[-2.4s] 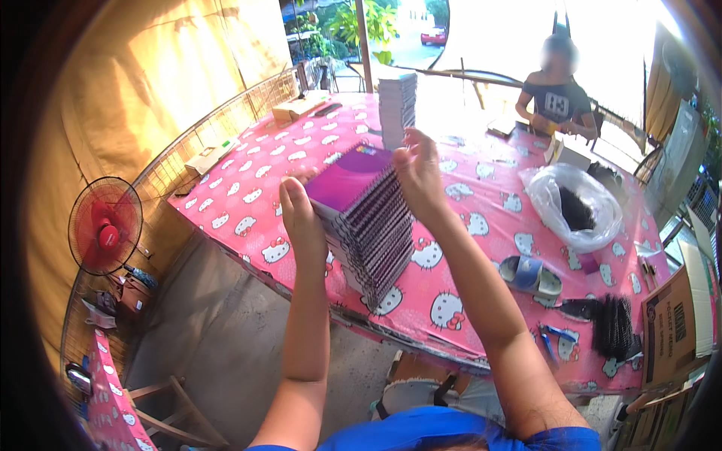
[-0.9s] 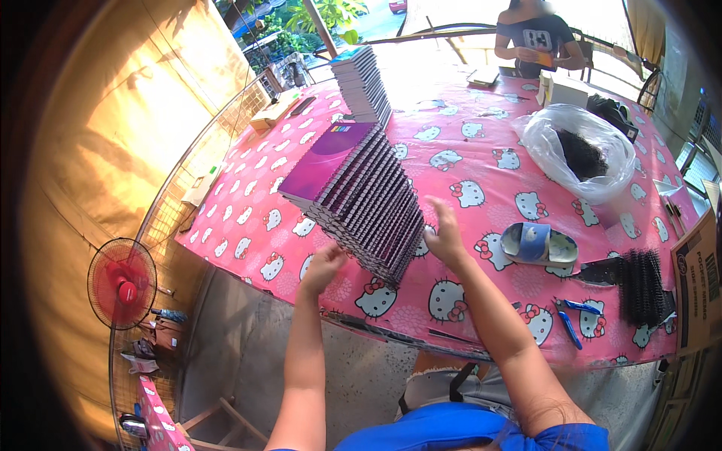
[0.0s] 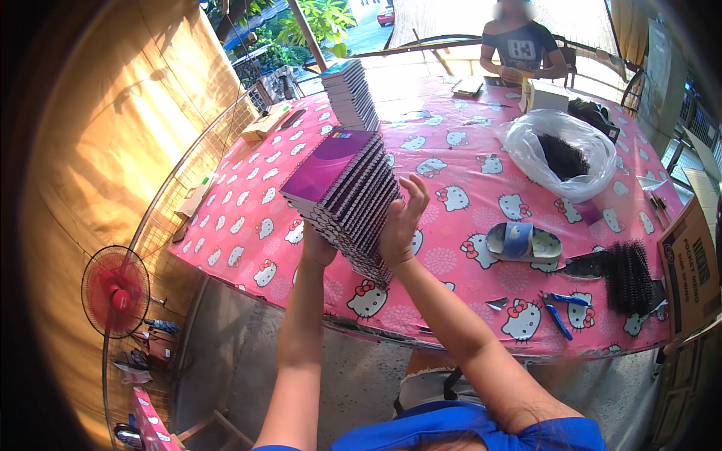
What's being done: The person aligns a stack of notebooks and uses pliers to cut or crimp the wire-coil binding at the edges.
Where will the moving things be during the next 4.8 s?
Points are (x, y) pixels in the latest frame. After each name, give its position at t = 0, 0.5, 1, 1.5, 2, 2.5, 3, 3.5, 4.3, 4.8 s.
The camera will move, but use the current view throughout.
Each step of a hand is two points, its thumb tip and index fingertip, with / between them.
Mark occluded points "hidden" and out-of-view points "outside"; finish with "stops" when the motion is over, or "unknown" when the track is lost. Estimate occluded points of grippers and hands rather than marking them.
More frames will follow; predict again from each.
blue-handled pliers: (556, 308) (556, 308) (556, 308) (546, 296) (346, 211) (347, 212) (363, 213) (371, 222) (364, 225) (372, 229)
left hand: (309, 202)/(334, 193) (306, 235)/(322, 210) (289, 236)/(285, 225) (344, 220)/(315, 204) (335, 218)/(323, 204) (335, 217)/(324, 204) (331, 219)/(319, 208) (292, 222)/(291, 214) (329, 220)/(326, 214) (324, 221)/(325, 221)
right hand: (394, 197)/(405, 177) (414, 178)/(405, 208) (501, 284)/(520, 252) (542, 309)/(556, 285) (367, 225)/(383, 185) (362, 228)/(389, 191) (366, 228)/(408, 194) (371, 233)/(413, 208) (366, 234)/(409, 208) (375, 239)/(413, 211)

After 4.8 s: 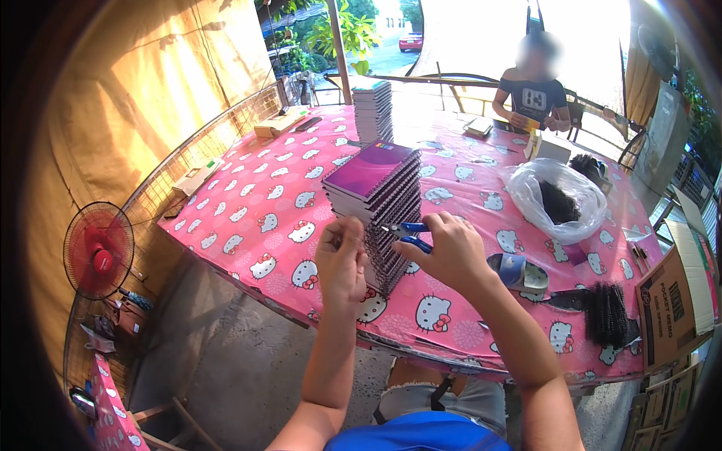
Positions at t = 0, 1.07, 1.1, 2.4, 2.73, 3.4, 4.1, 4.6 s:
blue-handled pliers: (408, 232) (408, 242) (406, 244) (411, 255) (407, 259) (407, 262) (415, 266) (416, 269)
bunch of black wire coil offcuts: hidden hidden hidden (347, 257) (348, 261) (350, 266) (351, 271) (347, 272)
left hand: (352, 221)/(351, 221) (350, 234)/(351, 235) (355, 235)/(355, 237) (359, 243)/(354, 242) (365, 245)/(360, 243) (364, 251)/(361, 254) (362, 258)/(357, 258) (364, 258)/(358, 257)
right hand: (396, 246)/(431, 228) (395, 255)/(430, 237) (394, 256)/(429, 238) (399, 267)/(431, 251) (398, 275)/(428, 265) (399, 273)/(429, 270) (407, 276)/(433, 264) (407, 280)/(432, 270)

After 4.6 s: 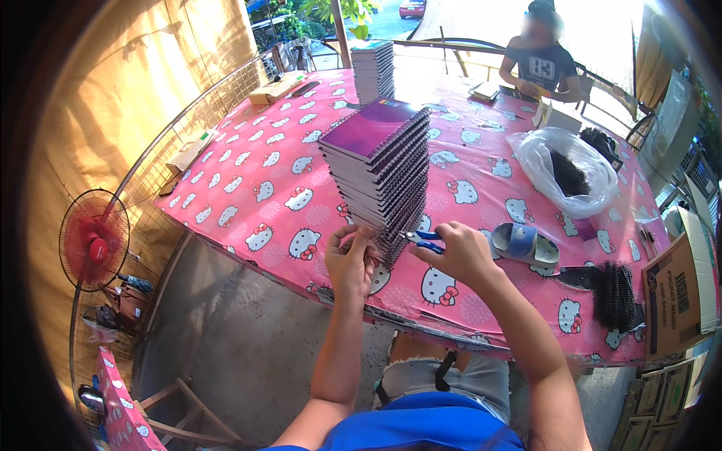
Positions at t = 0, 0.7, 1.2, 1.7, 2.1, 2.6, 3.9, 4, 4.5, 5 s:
blue-handled pliers: (423, 239) (413, 234) (413, 235) (423, 239) (423, 244) (418, 245) (415, 254) stops
bunch of black wire coil offcuts: (347, 241) (356, 244) (352, 245) (360, 243) (356, 245) (359, 250) (367, 255) (367, 255) (357, 258) (370, 256)
left hand: (366, 226)/(359, 225) (379, 233)/(369, 230) (373, 230)/(364, 227) (380, 235)/(368, 228) (380, 238)/(365, 229) (381, 243)/(369, 235) (389, 249)/(370, 242) (388, 250)/(370, 244) (380, 249)/(364, 245) (388, 253)/(371, 242)
right hand: (412, 249)/(438, 238) (403, 252)/(430, 228) (403, 251)/(429, 225) (409, 245)/(441, 229) (409, 254)/(439, 241) (403, 253)/(435, 237) (405, 266)/(433, 254) stops

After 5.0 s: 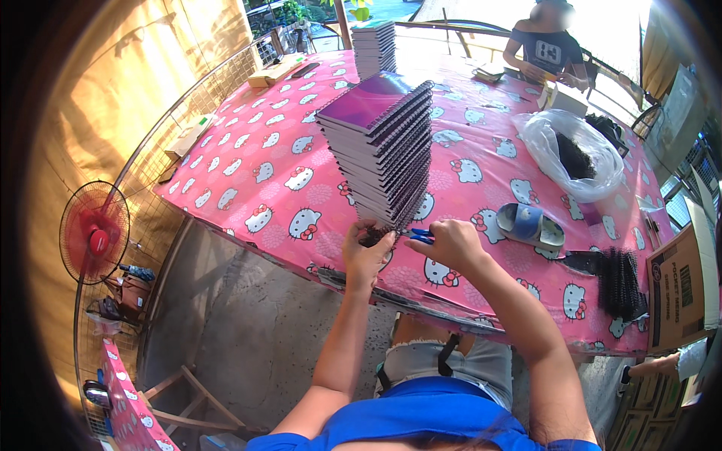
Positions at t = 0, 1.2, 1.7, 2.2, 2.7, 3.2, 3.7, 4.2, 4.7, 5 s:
blue-handled pliers: (420, 236) (418, 240) (414, 242) (414, 243) (478, 251) (475, 242) (480, 245) (452, 240) (415, 162) (415, 179)
bunch of black wire coil offcuts: (371, 236) (370, 241) (373, 242) (379, 246) (414, 267) (477, 180) hidden hidden hidden hidden
left hand: (391, 232)/(372, 221) (391, 240)/(372, 231) (390, 242)/(371, 233) (394, 249)/(377, 234) (422, 268)/(411, 258) (490, 164)/(484, 167) (590, 149)/(570, 144) (450, 88)/(444, 65) (412, 114)/(435, 107) (436, 123)/(433, 118)
right hand: (409, 248)/(438, 240) (407, 248)/(437, 236) (407, 253)/(433, 236) (409, 254)/(433, 241) (483, 230)/(466, 262) (485, 222)/(459, 242) (489, 220)/(461, 241) (458, 232)/(447, 229) (411, 179)/(427, 144) (416, 154)/(403, 175)

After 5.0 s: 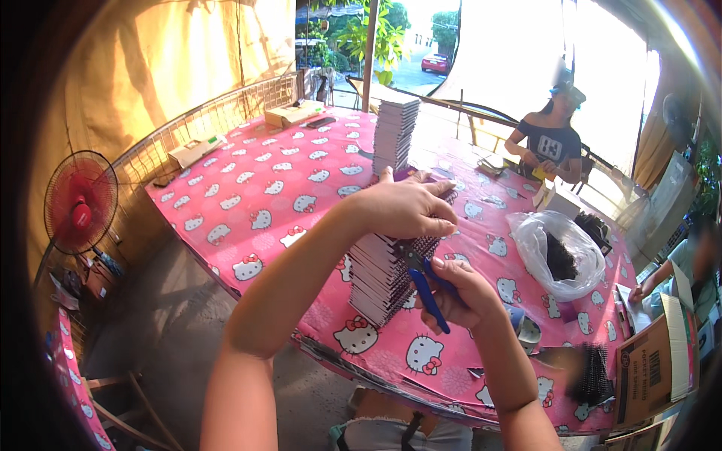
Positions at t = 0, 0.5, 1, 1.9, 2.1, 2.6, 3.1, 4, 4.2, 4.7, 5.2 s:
blue-handled pliers: (425, 282) (439, 346) (460, 332) (559, 279) (577, 274) (511, 294) (432, 273) (418, 288) (424, 278) (415, 281) (410, 287)
left hand: (452, 231)/(448, 220) (457, 230)/(431, 238) (449, 247)/(426, 243) unknown
right hand: (432, 261)/(413, 275) (430, 352)/(442, 327) (450, 338)/(459, 323) (580, 268)/(556, 257) (599, 257)/(570, 246) (535, 297)/(509, 280) (427, 290)/(447, 256) (416, 282)/(411, 284) (416, 294)/(432, 266) (423, 290)/(421, 277) (421, 284)/(414, 281)

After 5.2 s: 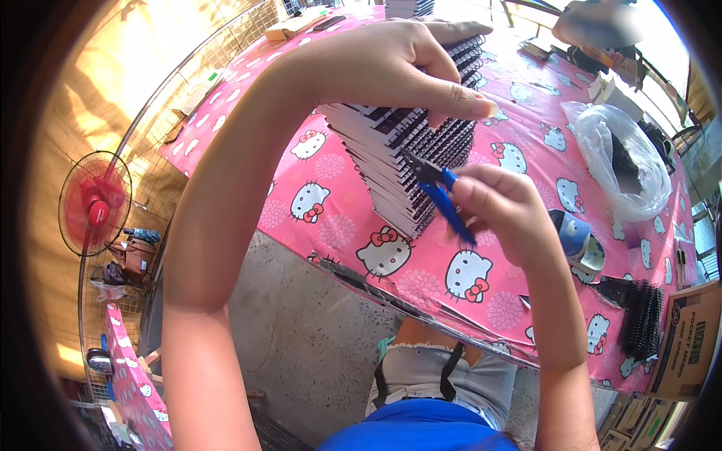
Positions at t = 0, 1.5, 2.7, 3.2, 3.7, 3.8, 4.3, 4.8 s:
blue-handled pliers: (440, 191) (443, 191) (458, 197) (466, 213) (453, 200) (444, 195) (452, 206) (453, 211)
left hand: (477, 116)/(428, 111) (457, 113)/(417, 103) (462, 126)/(440, 107) (447, 176)/(460, 159) (412, 159)/(411, 156) (408, 160)/(407, 157) (398, 177)/(418, 155) (403, 169)/(423, 161)
right hand: (455, 186)/(447, 180) (443, 204)/(455, 175) (461, 216)/(475, 173) (464, 231)/(483, 189) (446, 215)/(462, 181) (447, 204)/(452, 194) (447, 211)/(461, 191) (448, 230)/(468, 188)

